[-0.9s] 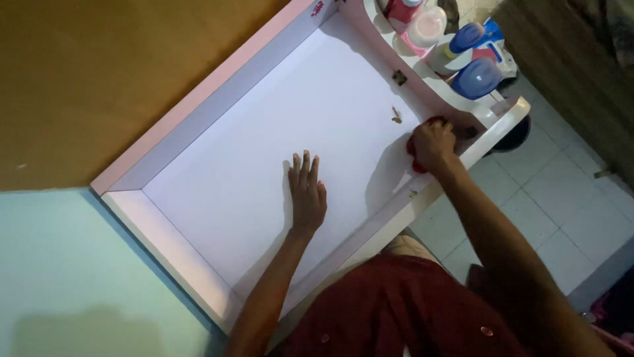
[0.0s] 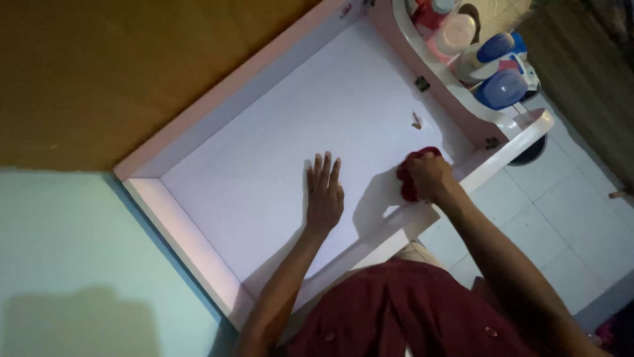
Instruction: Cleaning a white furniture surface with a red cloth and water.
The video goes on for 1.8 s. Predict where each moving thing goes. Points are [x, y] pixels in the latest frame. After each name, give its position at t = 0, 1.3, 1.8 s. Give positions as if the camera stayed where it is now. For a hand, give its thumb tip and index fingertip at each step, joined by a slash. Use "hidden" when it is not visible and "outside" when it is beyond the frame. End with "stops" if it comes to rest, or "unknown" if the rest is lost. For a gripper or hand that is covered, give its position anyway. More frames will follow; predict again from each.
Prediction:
red cloth: [414, 174] [367, 208] [375, 151]
right hand: [417, 191]/[416, 176] [354, 217]/[352, 200] [364, 153]/[388, 133]

